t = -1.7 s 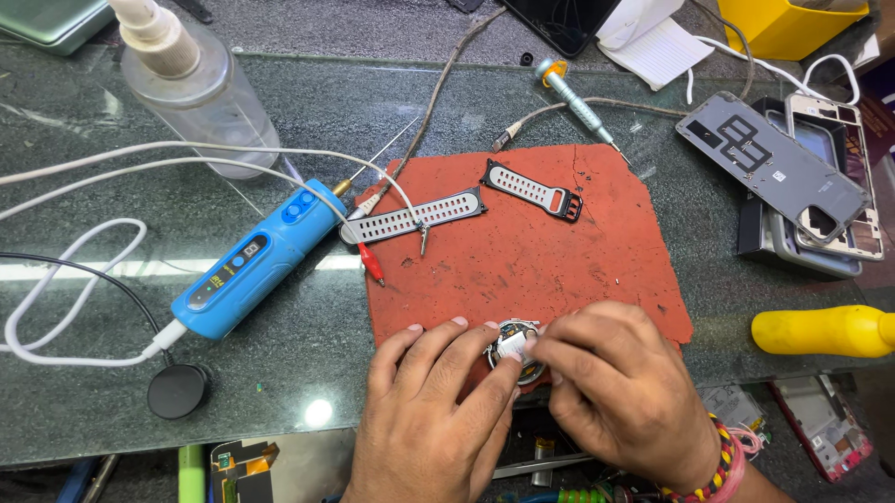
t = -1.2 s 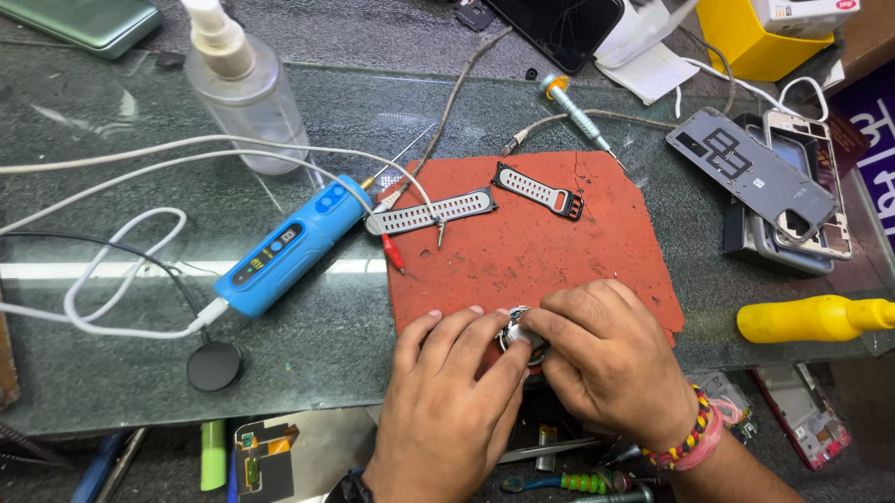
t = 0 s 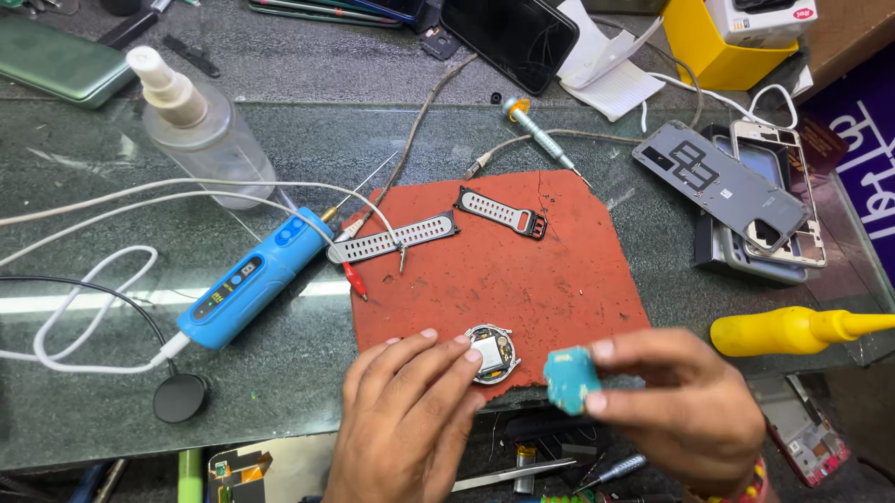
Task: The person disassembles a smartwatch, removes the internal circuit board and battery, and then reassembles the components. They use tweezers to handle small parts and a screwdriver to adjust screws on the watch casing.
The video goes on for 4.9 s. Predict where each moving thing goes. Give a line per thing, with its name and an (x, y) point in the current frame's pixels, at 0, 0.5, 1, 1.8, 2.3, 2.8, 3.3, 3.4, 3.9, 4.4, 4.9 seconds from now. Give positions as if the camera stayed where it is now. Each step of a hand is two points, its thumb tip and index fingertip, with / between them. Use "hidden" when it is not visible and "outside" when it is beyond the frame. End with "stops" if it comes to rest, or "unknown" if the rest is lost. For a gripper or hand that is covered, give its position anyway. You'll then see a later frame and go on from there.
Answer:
round silver smartwatch body: (488, 354) (489, 351) (489, 351) (486, 359) (483, 361) (484, 357) (485, 354) (485, 354) (488, 359) (501, 365) (495, 402)
small teal circuit board: (571, 380) (525, 422) (518, 431) (501, 357) (491, 359) (485, 355) (486, 354) (486, 354) (490, 358) (503, 371) hidden
left hand: (476, 401)/(474, 354) (499, 447)/(496, 398) (509, 472)/(502, 402) (474, 414)/(462, 344) (472, 415)/(465, 347) (470, 402)/(462, 348) (471, 399)/(470, 356) (470, 397)/(469, 355) (472, 401)/(472, 352) (475, 411)/(491, 378) (484, 429)/(476, 374)
right hand: (598, 408)/(596, 401) (556, 409)/(541, 392) (544, 429)/(514, 393) (520, 382)/(515, 339) (510, 377)/(505, 340) (505, 380)/(503, 352) (512, 373)/(495, 346) (510, 370)/(496, 336) (506, 383)/(501, 336) (525, 386)/(523, 368) (520, 417)/(537, 406)

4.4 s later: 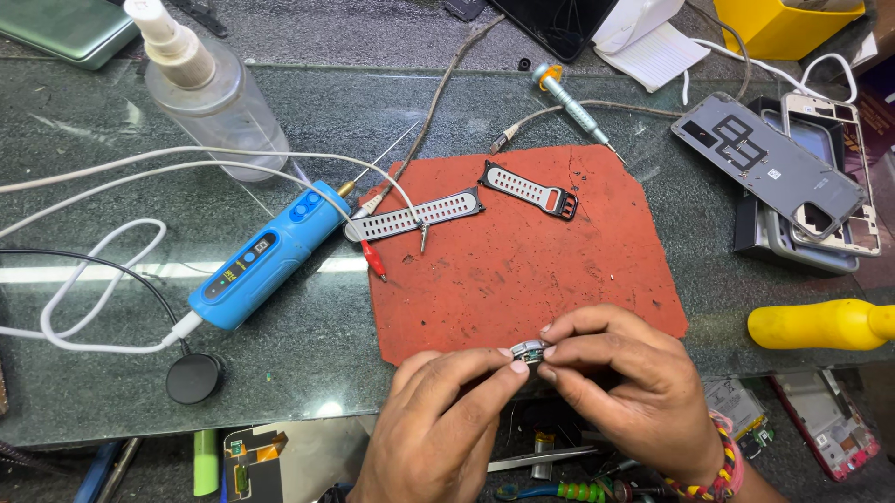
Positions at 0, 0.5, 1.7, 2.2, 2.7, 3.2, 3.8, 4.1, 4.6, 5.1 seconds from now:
round silver smartwatch body: (527, 352) (521, 390) (534, 393) (534, 400) (534, 409) (541, 420) (551, 406) (564, 430) (568, 456) (549, 446)
small teal circuit board: (530, 358) hidden (536, 397) (535, 408) (537, 417) (543, 427) (552, 408) (565, 430) (570, 456) (551, 448)
left hand: (501, 400)/(520, 367) (510, 419)/(504, 362) (520, 423)/(493, 336) (507, 414)/(508, 374) (509, 426)/(512, 395) (518, 437)/(521, 407) (532, 451)/(525, 365) (527, 466)/(535, 386) (527, 463)/(550, 411) (515, 437)/(538, 396)
right hand: (553, 374)/(552, 356) (548, 407)/(566, 396) (568, 389)/(561, 358) (562, 414)/(568, 380) (557, 440)/(567, 405) (560, 434)/(574, 412) (585, 397)/(566, 367) (608, 466)/(566, 383) (550, 455)/(561, 412) (566, 439)/(552, 411)

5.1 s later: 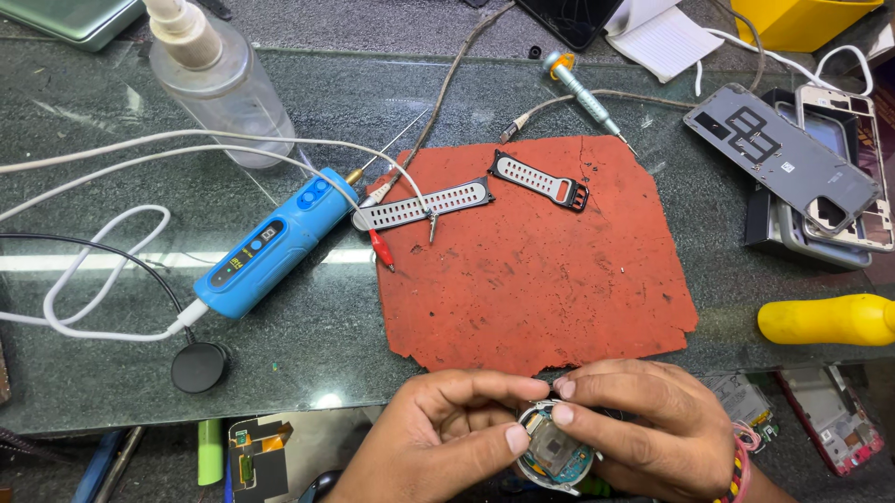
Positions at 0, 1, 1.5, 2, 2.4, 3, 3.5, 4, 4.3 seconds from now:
round silver smartwatch body: (555, 444) (561, 448) (556, 452) (559, 451) (537, 395) (566, 423) (575, 435) stops
small teal circuit board: (558, 447) (562, 451) (555, 456) (559, 460) (537, 402) hidden hidden hidden hidden
left hand: (521, 435)/(544, 393) (517, 437)/(545, 397) (518, 442)/(545, 403) (518, 449)/(548, 415) (495, 410)/(508, 368) (520, 433)/(537, 398) (525, 444)/(542, 415) (530, 451)/(542, 422) (536, 452)/(544, 421)
right hand: (574, 437)/(560, 410) (550, 427)/(565, 404) (578, 432)/(564, 420) (585, 435)/(572, 424) (579, 446)/(608, 355) (579, 431)/(594, 389) (585, 440)/(603, 402) (583, 452)/(600, 409) (582, 449)/(601, 408)

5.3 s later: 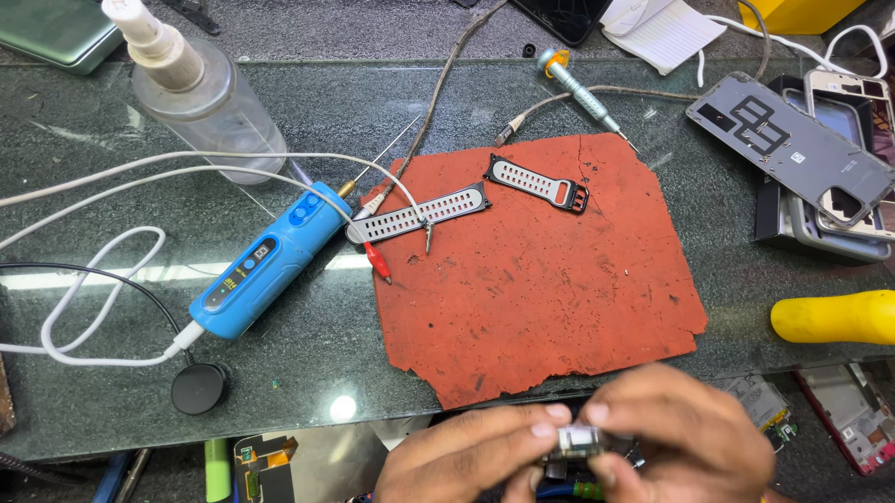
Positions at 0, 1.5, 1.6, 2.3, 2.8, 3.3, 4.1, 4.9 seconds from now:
round silver smartwatch body: (578, 444) (583, 457) (584, 460) (592, 465) (577, 456) (554, 402) stops
small teal circuit board: hidden (583, 449) (584, 452) (592, 465) (580, 458) (554, 410) hidden hidden
left hand: (547, 459)/(553, 426) (551, 499)/(543, 452) (554, 496)/(545, 453) (536, 495)/(547, 474) (540, 485)/(543, 453) (521, 439)/(512, 383) (518, 436)/(509, 403) (520, 436)/(511, 402)
right hand: (592, 449)/(603, 407) (642, 466)/(586, 405) (647, 466)/(587, 408) (640, 479)/(600, 418) (611, 490)/(594, 417) (589, 431)/(619, 380) (575, 428)/(589, 392) (568, 428)/(586, 398)

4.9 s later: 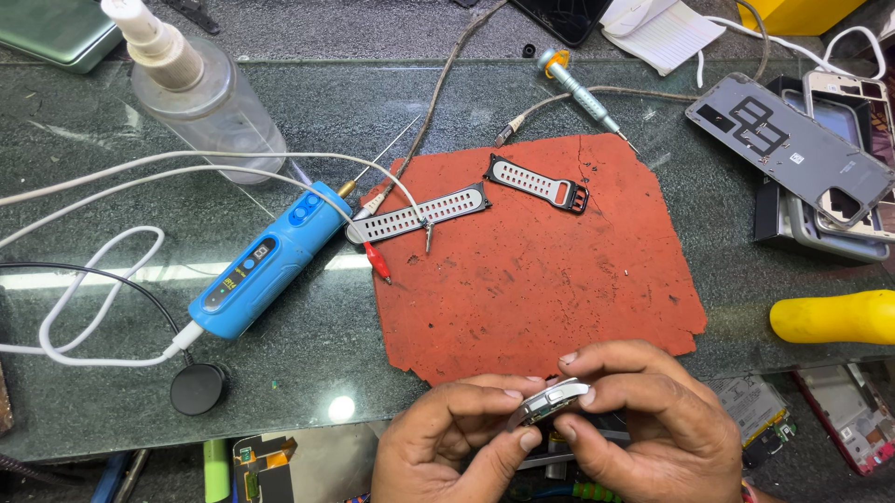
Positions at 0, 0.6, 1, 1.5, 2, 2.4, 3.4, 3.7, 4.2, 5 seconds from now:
round silver smartwatch body: (551, 402) (545, 408) (553, 437) (554, 445) (561, 444) (565, 445) (554, 453) (563, 460) (567, 465) (579, 477)
left hand: (521, 437)/(511, 403) (514, 424)/(515, 370) (518, 459)/(526, 368) (519, 485)/(531, 397) (528, 479)/(527, 394) (530, 486)/(531, 396) (523, 493)/(510, 361) (494, 479)/(542, 386) (504, 483)/(554, 408) (517, 494)/(568, 423)
right hand: (569, 430)/(587, 400) (571, 437)/(607, 437) (610, 481)/(616, 472) (581, 476)/(609, 451) (600, 485)/(613, 445) (614, 482)/(616, 443) (597, 496)/(607, 471) (544, 489)/(549, 487) (556, 480)/(559, 454) (610, 481)/(634, 436)

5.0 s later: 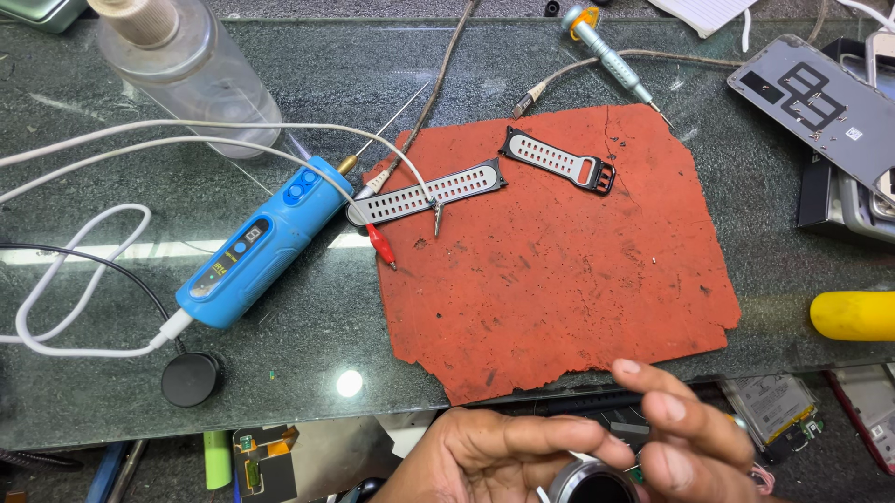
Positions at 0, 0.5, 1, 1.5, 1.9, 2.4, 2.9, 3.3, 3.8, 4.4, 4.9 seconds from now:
round silver smartwatch body: (594, 488) (572, 473) (547, 446) outside outside outside outside outside outside outside outside
left hand: outside/(583, 426) (507, 495)/(566, 402) (504, 479)/(544, 362) outside outside outside outside outside/(589, 489) outside/(593, 483) outside/(596, 500) outside
right hand: (625, 485)/(656, 443) (633, 476)/(677, 448) (759, 407)/(791, 382) outside outside outside outside outside stops

